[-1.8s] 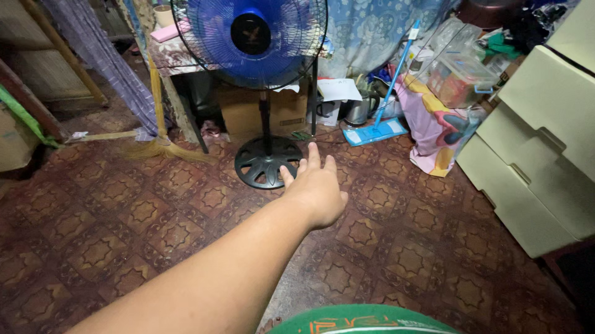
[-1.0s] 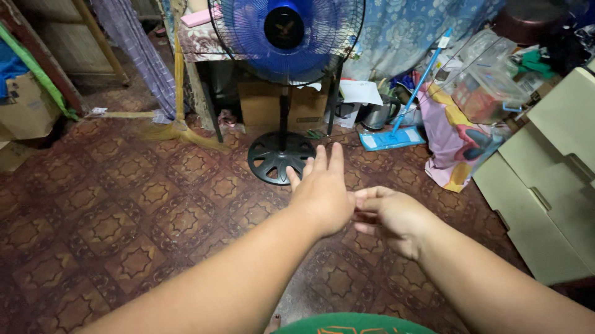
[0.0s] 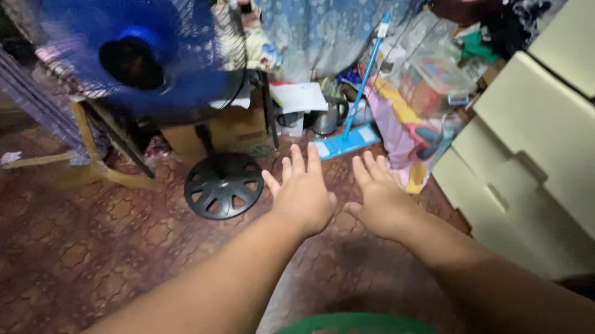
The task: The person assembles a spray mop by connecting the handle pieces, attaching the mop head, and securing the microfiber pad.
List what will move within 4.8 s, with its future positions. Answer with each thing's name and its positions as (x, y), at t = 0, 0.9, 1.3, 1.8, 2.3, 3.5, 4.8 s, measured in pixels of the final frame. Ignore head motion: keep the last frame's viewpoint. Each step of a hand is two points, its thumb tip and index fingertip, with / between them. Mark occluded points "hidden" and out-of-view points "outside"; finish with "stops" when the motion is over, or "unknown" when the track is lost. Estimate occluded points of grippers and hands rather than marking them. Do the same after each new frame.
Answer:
blue flat mop: (359, 97) (359, 97) (359, 97) (359, 97) (361, 113) (358, 13) outside
white paper tag: (382, 30) (382, 30) (382, 30) (382, 30) (380, 59) outside outside
left hand: (332, 200)/(306, 143) (386, 85)/(367, 49) (385, 52)/(362, 23) (372, 42)/(352, 20) (369, 47)/(350, 33) (366, 25)/(348, 15) outside
right hand: (349, 208)/(360, 155) (393, 108)/(402, 80) (383, 64)/(384, 48) (374, 60)/(372, 57) (375, 62)/(373, 66) outside (363, 3)/outside

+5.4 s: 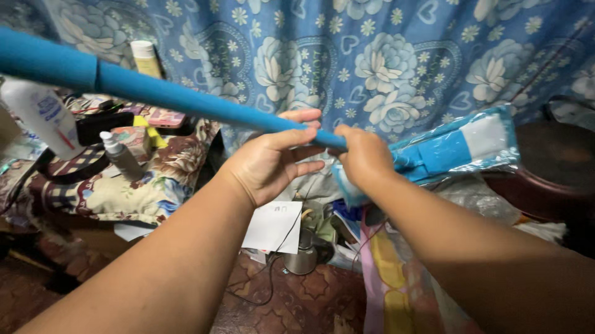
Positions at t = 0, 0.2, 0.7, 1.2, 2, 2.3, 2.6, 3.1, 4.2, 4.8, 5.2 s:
blue flat mop: (274, 123) (317, 93) (272, 131) (265, 104) (305, 124) (310, 110) (317, 108) (301, 115) (260, 148) (203, 249) outside
white paper tag: (56, 95) (34, 106) outside outside (57, 20) (72, 52) (85, 80) hidden hidden outside outside
thin black wire: (393, 248) (393, 248) (393, 248) (393, 248) (404, 188) (417, 186) (402, 200) (405, 262) (376, 239) (453, 232) (453, 232)
left hand: (310, 128)/(318, 114) (315, 104)/(317, 86) (285, 148)/(291, 145) (298, 159)/(293, 140) (297, 89)/(301, 108) (286, 77)/(299, 102) (289, 79)/(302, 102) (266, 89)/(285, 108) (233, 98)/(245, 120) (216, 168)/(218, 189) (228, 224)/(227, 247)
right hand: (336, 156)/(333, 144) (329, 135)/(334, 124) (334, 168)/(330, 154) (325, 140)/(326, 132) (401, 196)/(405, 177) (417, 200)/(427, 184) (402, 211)/(410, 203) (420, 261)/(415, 264) (374, 235)/(374, 230) (281, 251)/(284, 193) (258, 318)/(251, 266)

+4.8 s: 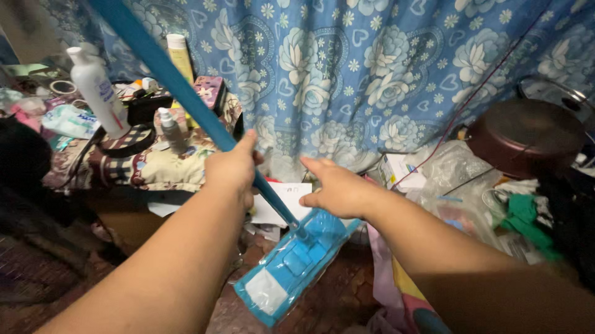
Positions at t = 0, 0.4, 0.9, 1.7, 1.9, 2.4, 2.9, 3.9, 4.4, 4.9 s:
blue flat mop: (258, 181) (261, 238) (283, 286) outside outside outside outside outside outside outside
white paper tag: (33, 28) (100, 41) (129, 108) (200, 271) (171, 289) outside outside outside outside outside
left hand: (253, 132)/(253, 151) (268, 173)/(264, 195) (311, 248)/(305, 246) (173, 328)/(190, 305) outside/(171, 318) outside outside outside outside outside
right hand: (306, 202)/(306, 157) (291, 252)/(281, 216) (278, 304)/(274, 282) outside/(212, 315) (192, 287)/(189, 291) outside outside outside outside outside

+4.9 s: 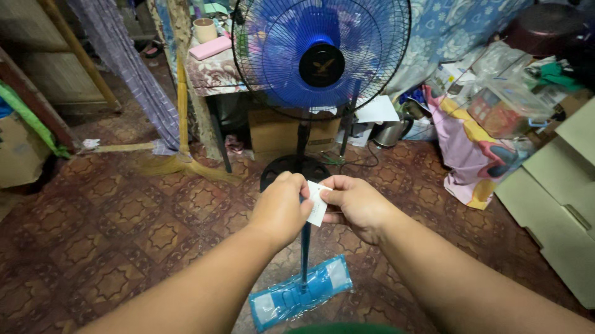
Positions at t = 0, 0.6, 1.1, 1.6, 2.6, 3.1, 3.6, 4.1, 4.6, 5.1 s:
blue flat mop: (305, 250) (304, 255) (307, 256) (305, 265) stops
white paper tag: (317, 203) (319, 215) (331, 225) (317, 241) (326, 247) (331, 251) (338, 251) (332, 252) (328, 252) (327, 250)
left hand: (311, 204)/(303, 196) (307, 193)/(302, 188) (316, 213)/(316, 215) (317, 217)/(319, 220) (312, 216)/(312, 215) (317, 214)/(311, 216) (315, 216)/(312, 218) (313, 218)/(315, 219) (309, 223)/(309, 227) (305, 218)/(307, 217)
right hand: (322, 190)/(317, 191) (320, 200)/(322, 205) (327, 208)/(326, 203) (328, 216)/(325, 217) (321, 219)/(319, 223) (321, 219)/(320, 226) (322, 220)/(321, 226) (322, 221)/(319, 225) (318, 226)/(320, 229) (324, 224)/(321, 227)

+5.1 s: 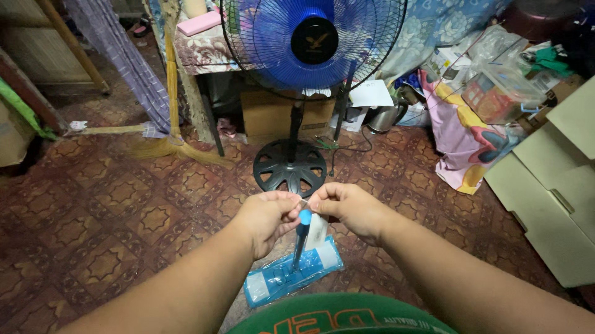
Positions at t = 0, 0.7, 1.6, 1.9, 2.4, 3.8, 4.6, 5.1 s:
blue flat mop: (299, 246) (305, 248) (306, 245) (303, 271) (303, 278) (315, 269) (232, 261) (126, 257)
white paper tag: (317, 231) (327, 235) (321, 232) (353, 255) hidden hidden (310, 240) (190, 174)
left hand: (295, 200)/(297, 199) (304, 202)/(309, 204) (316, 226)/(313, 207) (334, 241)/(336, 229) (342, 237)/(351, 236) (350, 235)/(361, 234) (256, 194)/(247, 209) (157, 174)/(146, 190)
right hand: (314, 205)/(311, 208) (316, 203)/(313, 209) (326, 199)/(326, 204) (306, 226)/(321, 226) (318, 220)/(325, 224) (332, 214)/(338, 222) (311, 182)/(310, 190) (202, 158)/(196, 145)

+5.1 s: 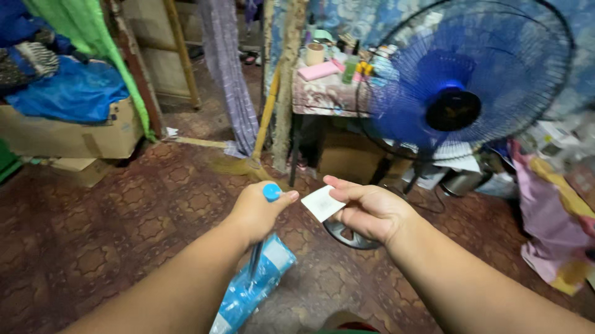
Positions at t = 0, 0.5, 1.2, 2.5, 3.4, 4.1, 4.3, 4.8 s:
blue flat mop: (255, 260) (239, 179) (243, 133) (315, 150) (348, 232) (324, 215) (341, 224) (334, 204)
white paper tag: (323, 203) (308, 123) (345, 117) (335, 76) stops
left hand: (296, 196)/(280, 207) (267, 135)/(259, 145) (269, 108)/(260, 117) (320, 151)/(312, 146) (334, 183)/(335, 194) (323, 178)/(324, 185) (339, 181)/(339, 186) (306, 143)/(321, 150)
right hand: (336, 192)/(327, 179) (323, 121)/(320, 122) (360, 122)/(359, 121) (312, 159)/(294, 169) outside outside (347, 292)/(351, 297) (342, 289)/(346, 306)

